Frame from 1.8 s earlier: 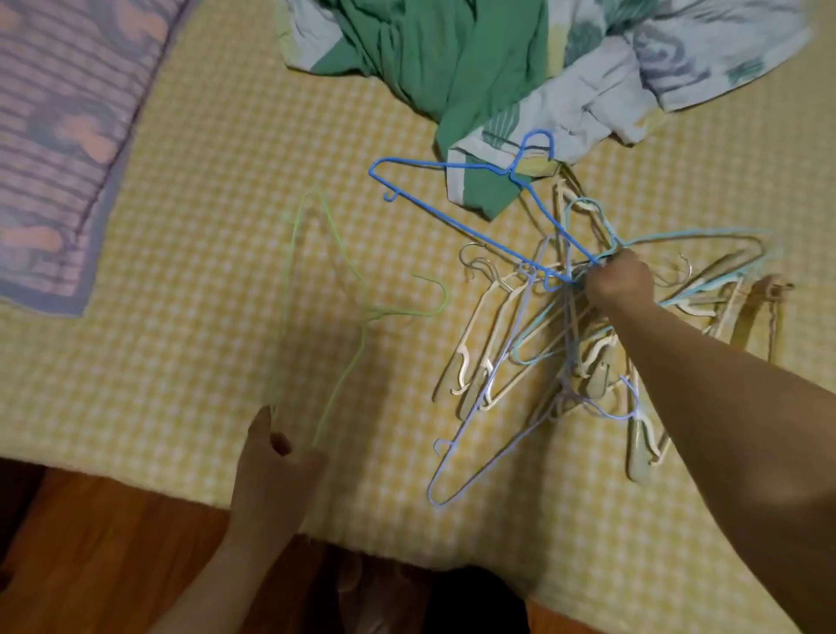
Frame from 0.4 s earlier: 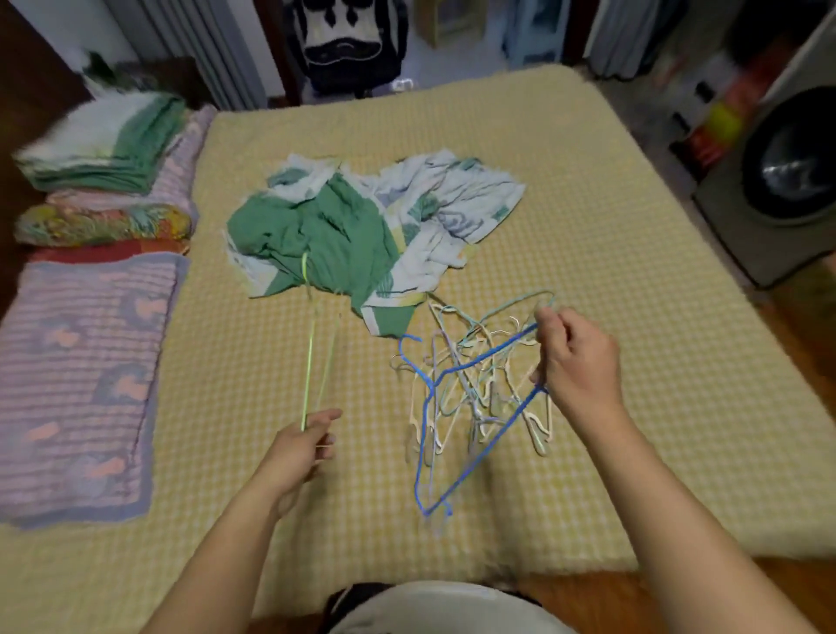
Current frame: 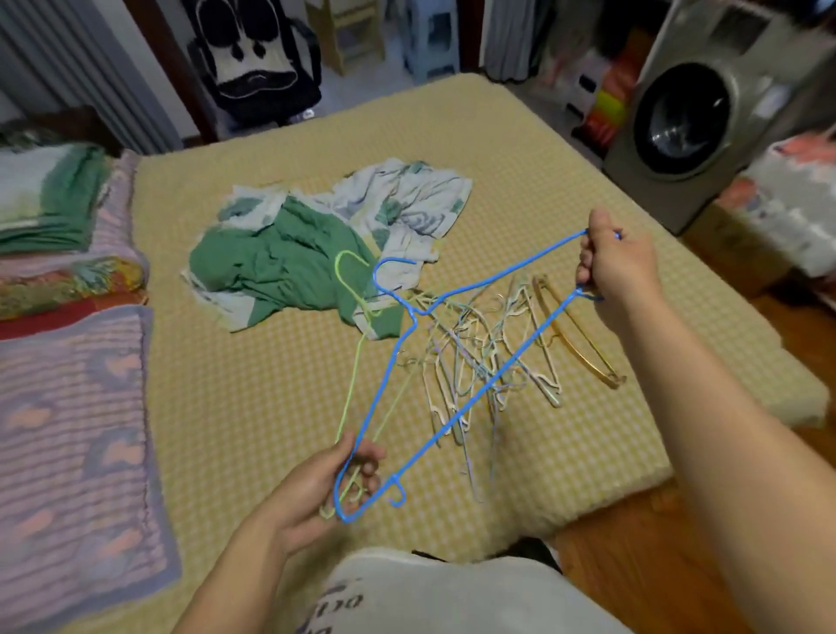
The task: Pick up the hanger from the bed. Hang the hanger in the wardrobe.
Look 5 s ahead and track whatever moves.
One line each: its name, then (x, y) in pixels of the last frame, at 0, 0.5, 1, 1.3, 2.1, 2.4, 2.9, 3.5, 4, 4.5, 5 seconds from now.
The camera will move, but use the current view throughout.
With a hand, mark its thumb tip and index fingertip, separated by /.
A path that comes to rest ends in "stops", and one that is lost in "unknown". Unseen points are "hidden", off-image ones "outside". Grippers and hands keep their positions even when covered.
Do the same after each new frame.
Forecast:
light green hanger: (368, 379) (399, 390) (765, 521) outside hidden hidden hidden hidden hidden hidden hidden
blue hanger: (451, 350) (467, 412) outside hidden hidden hidden hidden hidden hidden hidden hidden
left hand: (364, 430)/(385, 458) (422, 463)/(406, 493) (695, 584)/(714, 550) outside unknown
right hand: (596, 206)/(588, 238) (419, 444)/(417, 443) outside outside unknown

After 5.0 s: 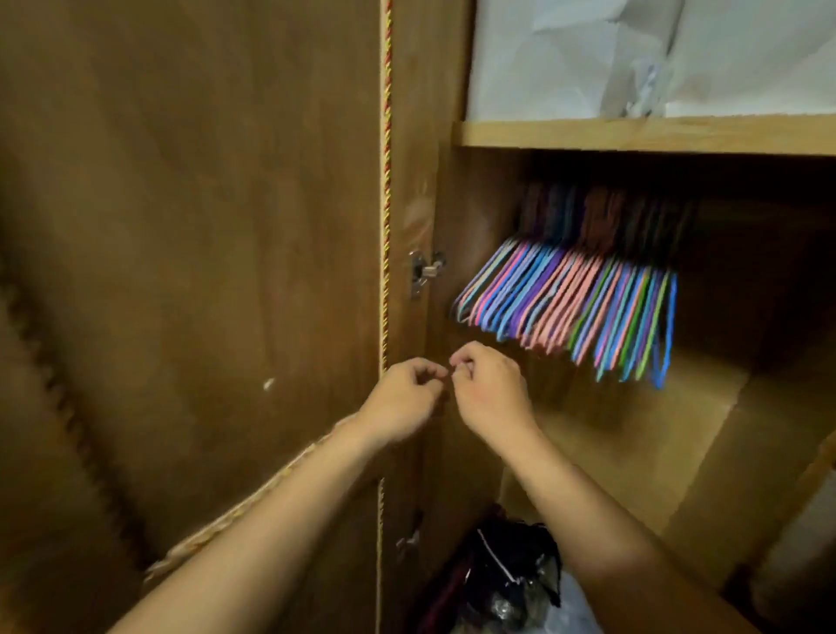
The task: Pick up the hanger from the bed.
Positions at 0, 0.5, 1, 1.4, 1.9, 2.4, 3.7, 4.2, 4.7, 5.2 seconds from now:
left hand: (438, 385)/(450, 383) outside unknown
right hand: (465, 365)/(453, 364) outside unknown

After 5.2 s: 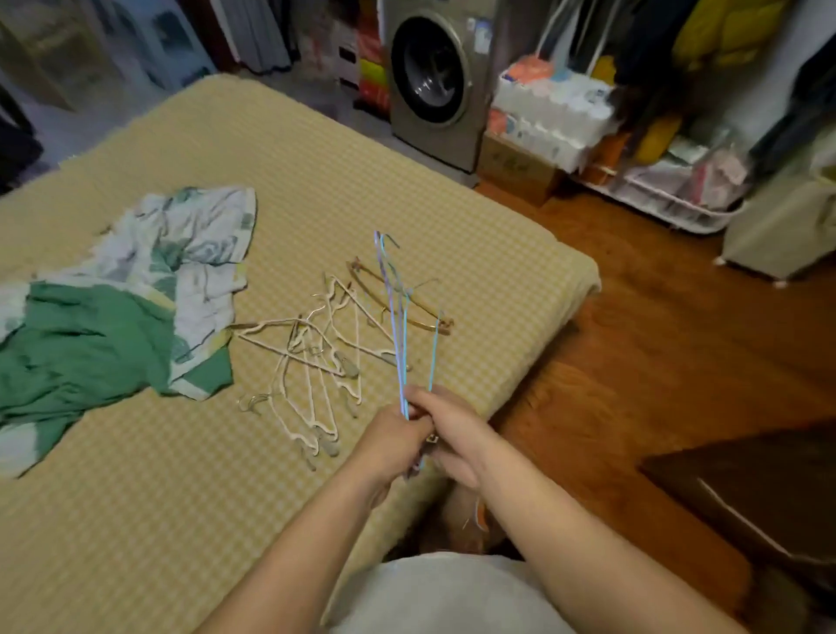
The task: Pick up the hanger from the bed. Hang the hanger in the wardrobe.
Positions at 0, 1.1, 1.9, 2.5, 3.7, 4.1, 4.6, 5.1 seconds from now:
lavender hanger: (395, 337) outside hidden hidden hidden hidden hidden hidden
left hand: (429, 423)/(431, 436) outside unknown
right hand: (399, 391)/(400, 399) outside unknown

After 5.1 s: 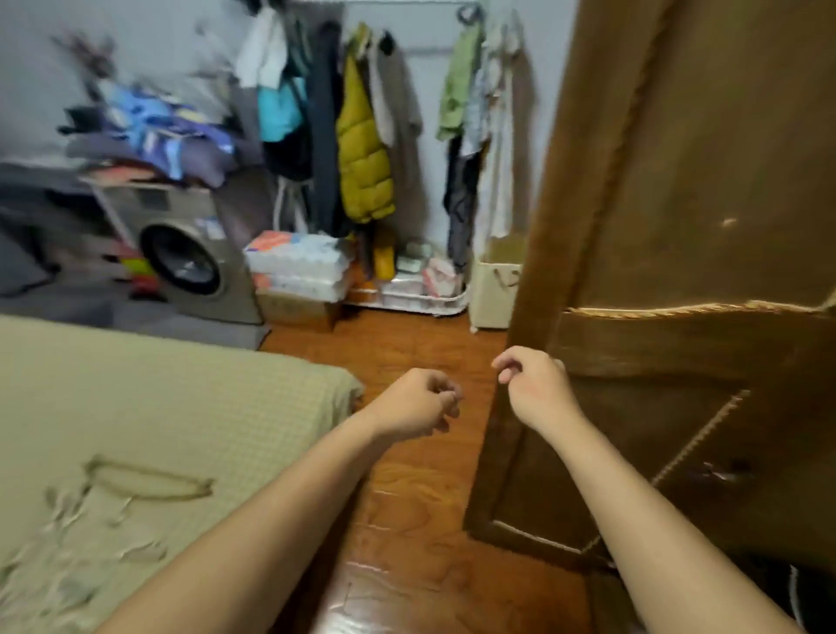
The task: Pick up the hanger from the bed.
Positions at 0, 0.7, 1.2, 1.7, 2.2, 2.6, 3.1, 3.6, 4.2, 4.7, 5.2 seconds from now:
white hanger with grey tips: hidden (91, 541) (91, 541) (91, 541) (91, 541) (91, 541) (91, 541) (91, 541) (73, 535) (82, 510) (145, 472)
left hand: (453, 395)/(461, 406) outside outside outside outside outside outside outside outside outside outside
right hand: (519, 372)/(490, 370) (97, 584)/(71, 604) (76, 594)/(69, 608) (40, 623)/(55, 610) outside outside outside outside (108, 557)/(111, 547) (125, 508)/(116, 510) (166, 505)/(162, 514)

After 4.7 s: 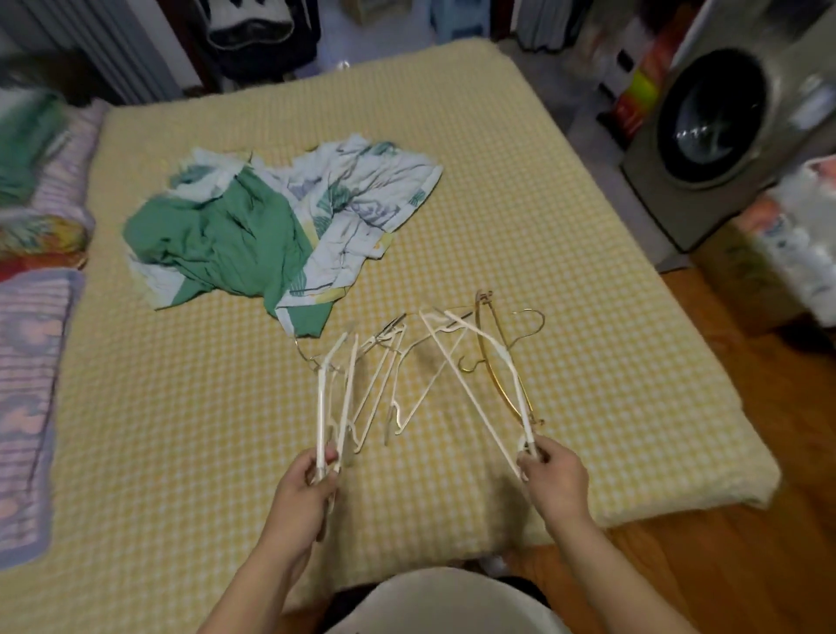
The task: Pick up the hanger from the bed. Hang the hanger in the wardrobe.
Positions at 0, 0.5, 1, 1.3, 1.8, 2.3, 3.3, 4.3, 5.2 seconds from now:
white hanger with grey tips: (334, 405) (364, 399) outside outside hidden hidden hidden hidden hidden
white hanger with grey tips: (486, 386) (560, 439) outside hidden hidden hidden hidden hidden hidden
left hand: (337, 476)/(344, 458) (341, 456)/(352, 447) outside outside unknown
right hand: (522, 456)/(517, 454) (569, 546)/(554, 539) outside unknown

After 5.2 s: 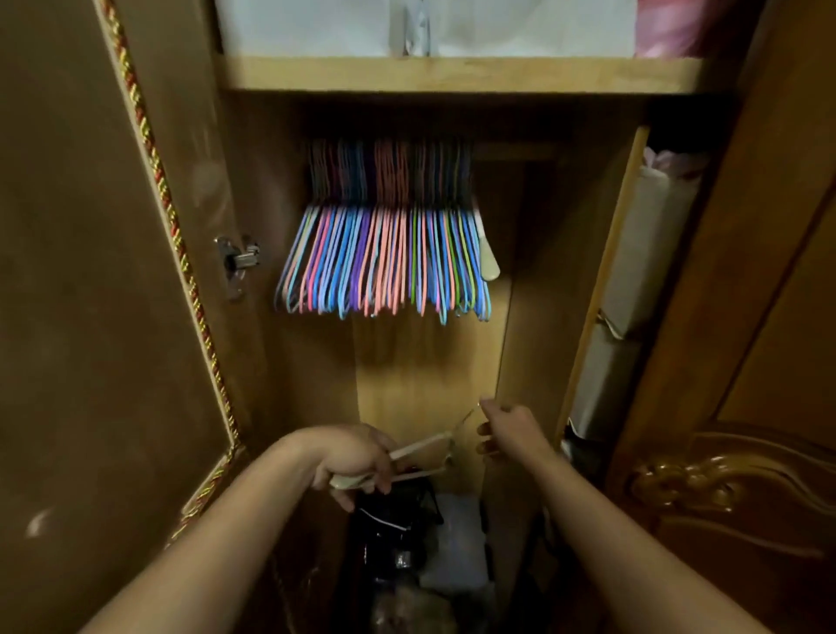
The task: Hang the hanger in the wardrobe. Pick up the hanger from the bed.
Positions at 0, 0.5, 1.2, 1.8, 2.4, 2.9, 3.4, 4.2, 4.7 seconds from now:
white hanger with grey tips: (415, 457) (472, 443) (549, 371) (503, 208) (514, 232) hidden hidden hidden hidden
left hand: (386, 489)/(403, 471) (456, 477)/(467, 472) (594, 444)/(592, 409) (399, 252)/(409, 263) (371, 312)/(386, 323) unknown
right hand: (483, 399)/(480, 426) (542, 396)/(517, 419) (559, 385)/(541, 383) (506, 213)/(503, 222) (414, 227)/(402, 211) outside unknown

